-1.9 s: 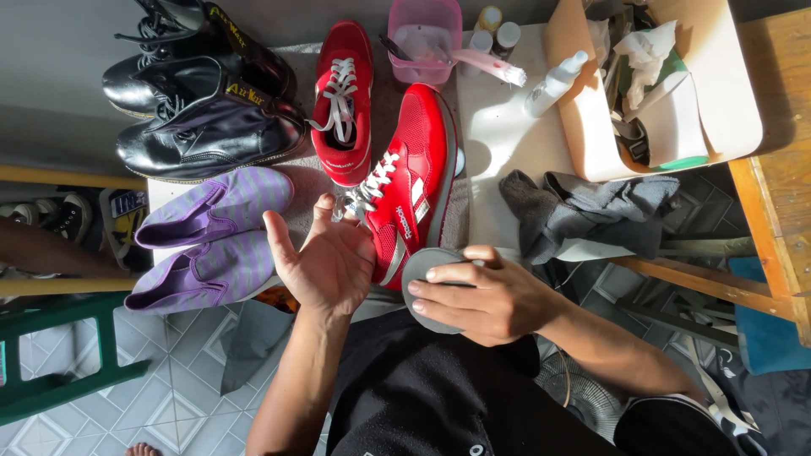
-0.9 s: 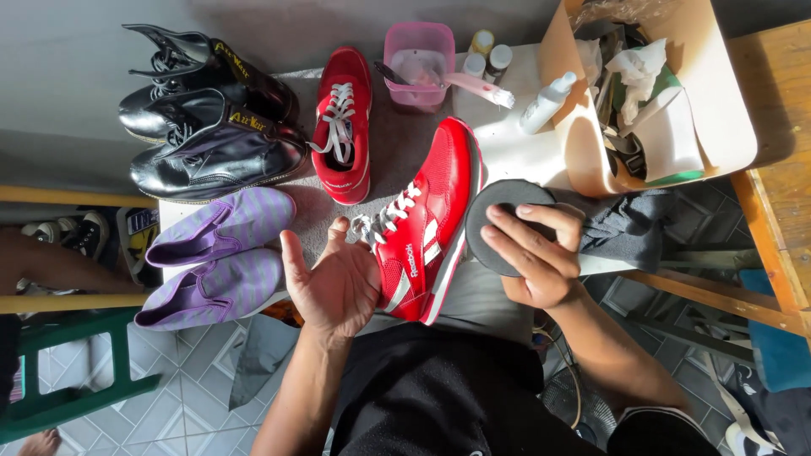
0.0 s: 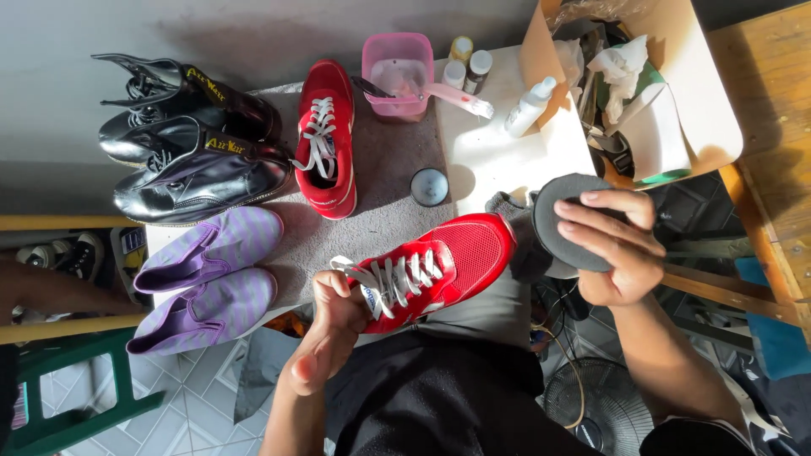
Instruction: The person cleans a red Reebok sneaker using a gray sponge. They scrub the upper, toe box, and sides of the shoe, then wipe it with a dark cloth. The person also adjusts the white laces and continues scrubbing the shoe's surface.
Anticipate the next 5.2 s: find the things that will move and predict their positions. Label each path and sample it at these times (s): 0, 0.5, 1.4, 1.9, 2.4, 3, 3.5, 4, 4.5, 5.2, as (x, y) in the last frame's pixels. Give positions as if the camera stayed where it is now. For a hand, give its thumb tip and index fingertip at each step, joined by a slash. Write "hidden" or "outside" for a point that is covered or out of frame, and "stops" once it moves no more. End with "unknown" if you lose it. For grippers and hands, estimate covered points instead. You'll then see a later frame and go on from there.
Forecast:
red Reebok sneaker with white laces: (424, 272) (419, 294) (387, 289) (389, 252) (344, 258) (353, 248) (253, 279) (192, 287) (166, 293) (166, 293)
red Reebok sneaker with white laces: (326, 139) (326, 139) (326, 139) (326, 139) (326, 139) (326, 139) (326, 139) (326, 139) (324, 122) (318, 147)
round gray sponge pad: (577, 222) (550, 250) (463, 291) (588, 307) (550, 298) (510, 270) (514, 268) (505, 268) (438, 186) (459, 183)
left hand: (291, 369)/(347, 302) (264, 376)/(331, 309) (374, 421)/(390, 329) (338, 298)/(362, 264) (352, 283)/(327, 256) (342, 253)/(306, 242) (230, 279)/(214, 297) (157, 290)/(127, 311) (353, 152)/(317, 162) (307, 178)/(313, 186)
right hand: (588, 242)/(561, 227) (561, 274)/(533, 265) (473, 311)/(441, 307) (585, 324)/(578, 300) (551, 313)/(538, 293) (508, 282)/(499, 266) (519, 281)/(504, 260) (510, 281)/(496, 260) (438, 205)/(422, 190) (454, 194)/(436, 177)

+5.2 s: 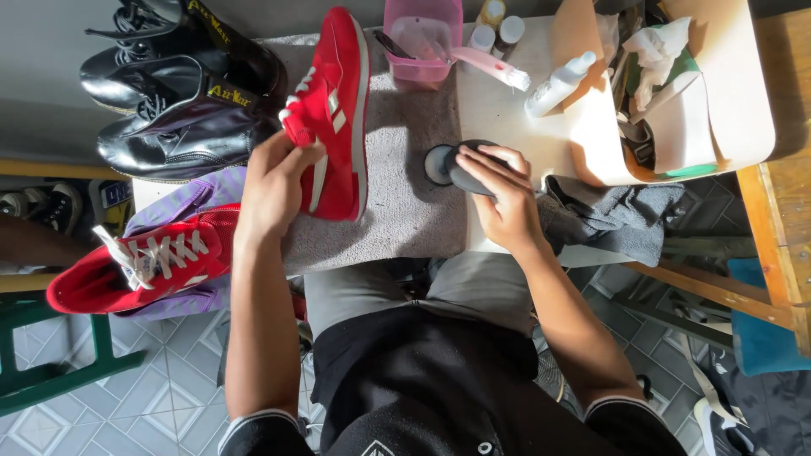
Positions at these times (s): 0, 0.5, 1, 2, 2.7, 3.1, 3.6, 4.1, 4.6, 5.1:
red Reebok sneaker with white laces: (329, 117) (378, 201) (388, 229) (383, 231) (377, 229) (375, 227) (373, 227) (378, 228) stops
round gray sponge pad: (479, 167) (466, 177) (497, 206) (474, 179) (447, 183) (406, 240) (404, 244) (414, 239) (446, 192) (462, 183)
left hand: (319, 150)/(324, 159) (352, 223)/(356, 229) (353, 266)/(354, 267) (359, 249)/(344, 252) (364, 254)/(341, 249) (361, 253)/(341, 246) (360, 253)/(342, 245) (363, 256)/(344, 247) (365, 257)/(343, 250) (354, 255)/(341, 259)
right hand: (472, 178)/(456, 159) (464, 193)/(442, 181) (504, 213)/(494, 191) (470, 178)/(458, 164) (448, 196)/(421, 183) (406, 251)/(382, 249) (404, 258)/(382, 257) (420, 244)/(389, 250) (455, 206)/(421, 201) (474, 195)/(440, 185)

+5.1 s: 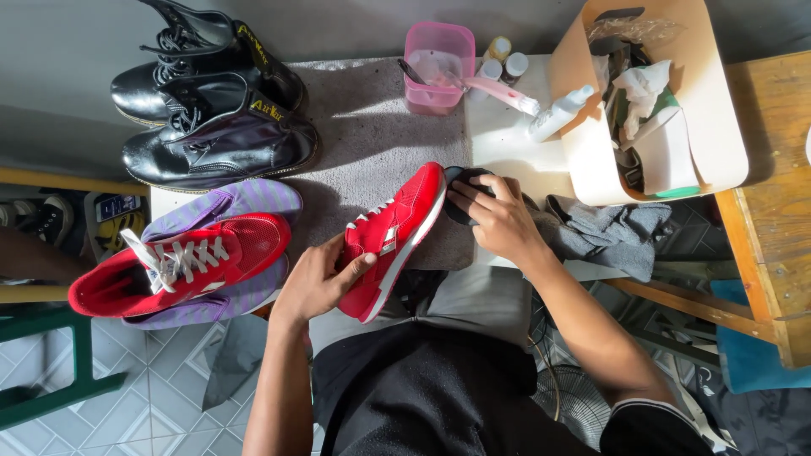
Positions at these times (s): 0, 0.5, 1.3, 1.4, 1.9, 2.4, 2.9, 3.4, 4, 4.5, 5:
red Reebok sneaker with white laces: (393, 241) (380, 233) (368, 234) (367, 232) (373, 231) (374, 228) (371, 177) (396, 207) (401, 213) (408, 207) (408, 212)
round gray sponge pad: (471, 196) (483, 201) (424, 223) (419, 241) (481, 178) (468, 193) (492, 193) (408, 258) (404, 261) (412, 232) (420, 235)
left hand: (371, 259)/(356, 265) (354, 255)/(331, 246) (351, 242)/(326, 246) (351, 242)/(325, 246) (348, 239)/(333, 246) (343, 243)/(329, 252) (362, 246)/(369, 200) (354, 267)/(377, 238) (358, 263)/(382, 242) (371, 268)/(375, 251) (389, 290)/(386, 265)
right hand: (482, 208)/(451, 197) (483, 222)/(461, 204) (425, 237)/(405, 236) (416, 255)/(400, 257) (471, 188)/(459, 179) (469, 205)/(455, 197) (486, 198)/(472, 181) (416, 276)/(384, 267) (410, 279)/(382, 279) (418, 243)/(385, 234) (427, 250)/(399, 237)

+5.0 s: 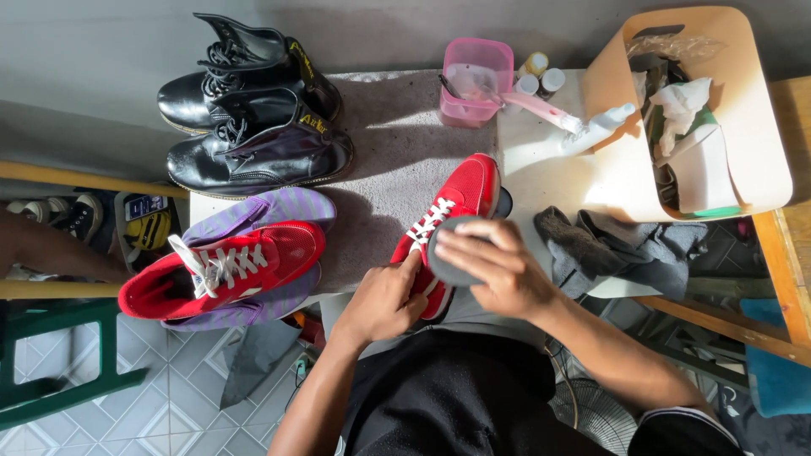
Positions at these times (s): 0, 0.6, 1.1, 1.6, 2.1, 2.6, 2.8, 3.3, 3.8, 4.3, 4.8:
red Reebok sneaker with white laces: (444, 225) (450, 231) (449, 225) (420, 229) (414, 230) (423, 233) (413, 222) (430, 229) (434, 232) (424, 230) (438, 235)
round gray sponge pad: (460, 250) (478, 251) (460, 257) (526, 205) (519, 238) (538, 233) (544, 229) (553, 233) (576, 237) (592, 240) (604, 251)
left hand: (423, 302)/(420, 277) (422, 301)/(423, 285) (425, 301)/(424, 280) (398, 290)/(414, 255) (409, 302)/(408, 235) (392, 318)/(404, 280) (387, 301)/(409, 265) (392, 288)/(405, 253) (403, 252)/(385, 265) (389, 244)/(376, 241) (414, 252)/(410, 232)
right hand: (466, 264)/(438, 251) (487, 261)/(448, 257) (471, 268)/(432, 264) (520, 211)/(503, 201) (509, 242)/(500, 227) (531, 239)/(520, 228) (536, 234)/(527, 224) (546, 235)/(537, 225) (565, 239)/(562, 229) (583, 243)/(582, 232) (593, 254)/(592, 243)

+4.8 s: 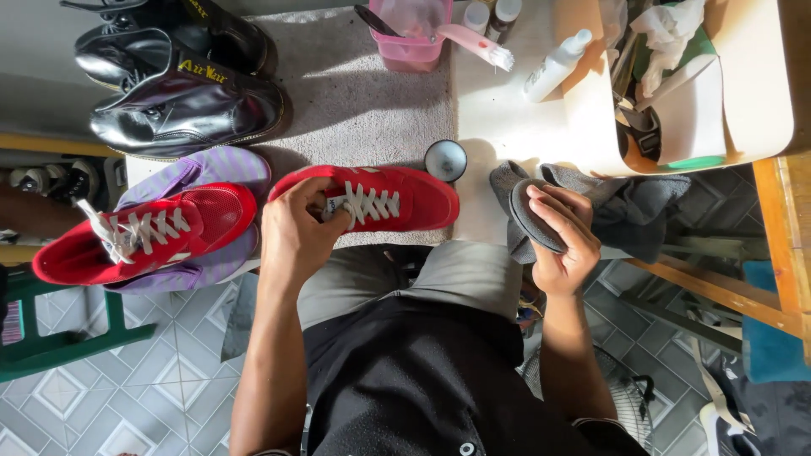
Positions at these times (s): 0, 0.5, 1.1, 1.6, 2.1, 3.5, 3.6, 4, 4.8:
red Reebok sneaker with white laces: (367, 199) (349, 196) (329, 206) (295, 224) (290, 223) (326, 225) (325, 225) (321, 227) (322, 216)
round gray sponge pad: (540, 215) (488, 224) (379, 204) (346, 215) (344, 218) (376, 197) (364, 208) (346, 225) (334, 278)
left hand: (340, 218)/(336, 196) (348, 196)/(345, 147) (327, 176)/(341, 147) (279, 158)/(350, 135) (271, 170)/(352, 145) (271, 187)/(356, 138) (268, 185)/(355, 134) (276, 193)/(359, 135) (281, 190)/(364, 133)
right hand: (527, 219)/(528, 206) (476, 227)/(474, 215) (373, 213)/(356, 199) (340, 263)/(326, 219) (339, 262)/(324, 222) (371, 223)/(356, 198) (361, 245)/(346, 214) (351, 265)/(327, 233) (328, 310)/(304, 288)

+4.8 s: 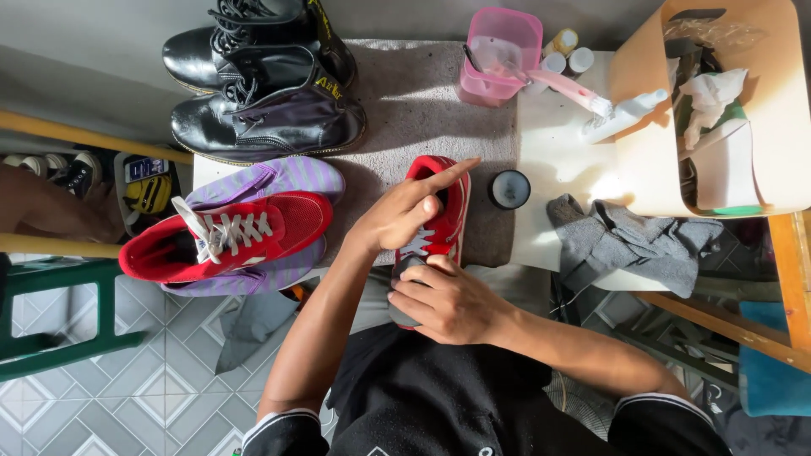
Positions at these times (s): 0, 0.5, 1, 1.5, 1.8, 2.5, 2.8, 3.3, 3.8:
red Reebok sneaker with white laces: (433, 228) (418, 235) (419, 233) (418, 232) (420, 239) (420, 207) stops
round gray sponge pad: (413, 289) (479, 242) (437, 293) (443, 261) (496, 238) (495, 247) (449, 272) (439, 290) (451, 248)
left hand: (419, 201)/(469, 155) (404, 189)/(447, 140) (396, 197)/(443, 157) (398, 199)/(445, 156) (384, 196)/(433, 165) (412, 190)/(426, 129) (409, 187)/(424, 130) (409, 188)/(426, 133) (409, 184)/(434, 133)
right hand: (403, 319)/(387, 296) (474, 261)/(462, 239) (442, 328)/(416, 305) (440, 296)/(420, 273) (508, 269)/(479, 241) (491, 276)/(476, 247) (456, 295)/(427, 281) (446, 312)/(417, 306) (462, 263)/(435, 264)

